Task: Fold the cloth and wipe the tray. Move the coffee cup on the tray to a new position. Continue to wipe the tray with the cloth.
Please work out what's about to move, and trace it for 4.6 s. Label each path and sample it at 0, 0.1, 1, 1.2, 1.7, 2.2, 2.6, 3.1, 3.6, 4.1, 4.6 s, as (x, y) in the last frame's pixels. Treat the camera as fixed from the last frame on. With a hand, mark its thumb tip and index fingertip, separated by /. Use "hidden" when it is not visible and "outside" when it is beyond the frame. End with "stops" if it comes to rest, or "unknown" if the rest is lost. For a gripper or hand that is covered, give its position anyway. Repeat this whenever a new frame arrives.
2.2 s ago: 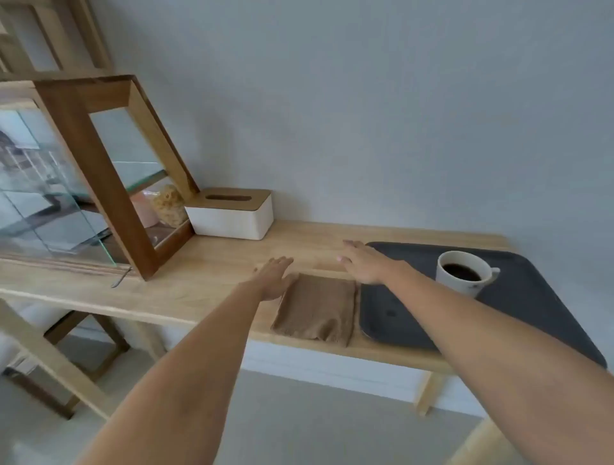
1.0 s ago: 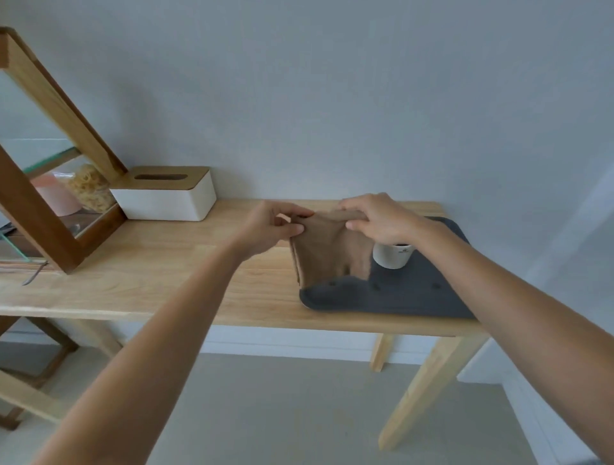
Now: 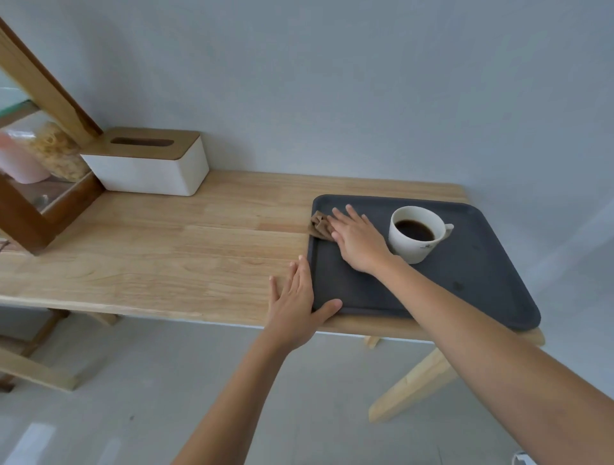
brown cloth: (326, 228) (326, 215) (345, 267) (375, 275) (445, 282) (447, 290) (447, 290) (447, 290) (447, 290) (458, 293) (394, 269)
white coffee cup: (415, 235) (415, 235) (415, 235) (415, 235) (415, 235) (415, 235) (411, 233) (357, 205) (345, 203) stops
left hand: (338, 296)/(301, 254) (338, 296)/(303, 255) (338, 297)/(307, 258) (337, 297)/(306, 257) (336, 298)/(306, 258) (408, 254)/(383, 216) (414, 249)/(394, 215) (355, 217)/(341, 189) (342, 215)/(331, 189) (366, 267)/(326, 238) (388, 288)/(338, 240)
right hand: (337, 231)/(331, 214) (337, 218)/(333, 203) (364, 276)/(340, 256) (401, 283)/(376, 265) (482, 292)/(451, 277) (456, 242)/(451, 213) (440, 237)/(431, 212) (385, 209)/(373, 187) (370, 207)/(359, 186) (456, 277)/(439, 254) (408, 266)/(390, 251)

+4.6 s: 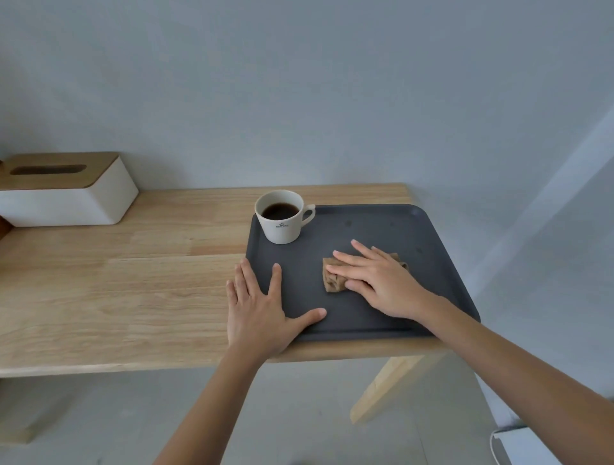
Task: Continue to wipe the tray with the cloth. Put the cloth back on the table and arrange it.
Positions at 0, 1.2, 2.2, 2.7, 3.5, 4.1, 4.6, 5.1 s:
brown cloth: (350, 274) (380, 286) (385, 280) (411, 274) (268, 250) (160, 312) (160, 315) (173, 318)
left hand: (323, 307)/(274, 259) (324, 306)/(273, 258) (325, 308)/(275, 259) (386, 276)/(367, 255) (218, 205)/(219, 208) (130, 323)/(147, 290) (147, 330)/(166, 267) (246, 234)/(239, 205)
right hand: (347, 279)/(328, 264) (389, 292)/(367, 274) (398, 288)/(375, 272) (416, 254)/(419, 250) (306, 208)/(315, 206) (192, 300)/(192, 281) (184, 333)/(205, 268) (322, 211)/(325, 192)

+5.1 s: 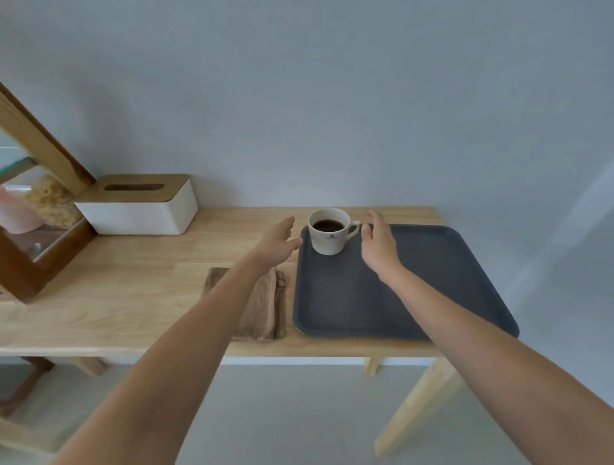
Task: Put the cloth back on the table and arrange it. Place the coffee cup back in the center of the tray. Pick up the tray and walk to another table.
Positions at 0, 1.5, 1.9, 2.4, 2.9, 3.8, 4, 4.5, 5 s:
white coffee cup: (329, 231) (398, 255) (392, 255) (408, 256) (546, 282) outside outside outside outside
dark gray tray: (398, 279) (398, 279) (391, 281) (400, 284) (519, 311) outside outside outside outside
left hand: (300, 243)/(293, 219) (384, 264)/(381, 244) (310, 264)/(304, 249) (314, 259)/(320, 260) (422, 249)/(430, 252) outside outside outside outside
right hand: (368, 225)/(368, 210) (438, 251)/(418, 244) (473, 267)/(464, 252) (494, 279)/(484, 262) outside unknown

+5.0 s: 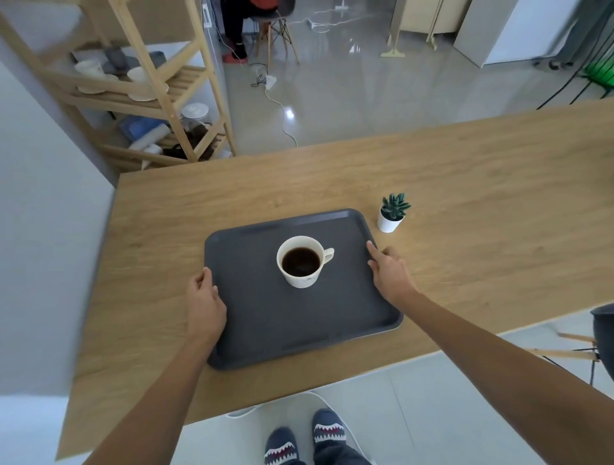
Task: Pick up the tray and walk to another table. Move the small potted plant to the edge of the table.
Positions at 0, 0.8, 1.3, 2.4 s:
small succulent in white pot: (391, 214) (391, 214) (384, 208) (133, 177)
left hand: (212, 288)/(205, 269) (283, 197)/(277, 182) (377, 197)/(380, 199) (110, 168)/(128, 171)
right hand: (372, 260)/(370, 242) (412, 230)/(409, 235) (397, 204)/(392, 199) (140, 168)/(141, 168)

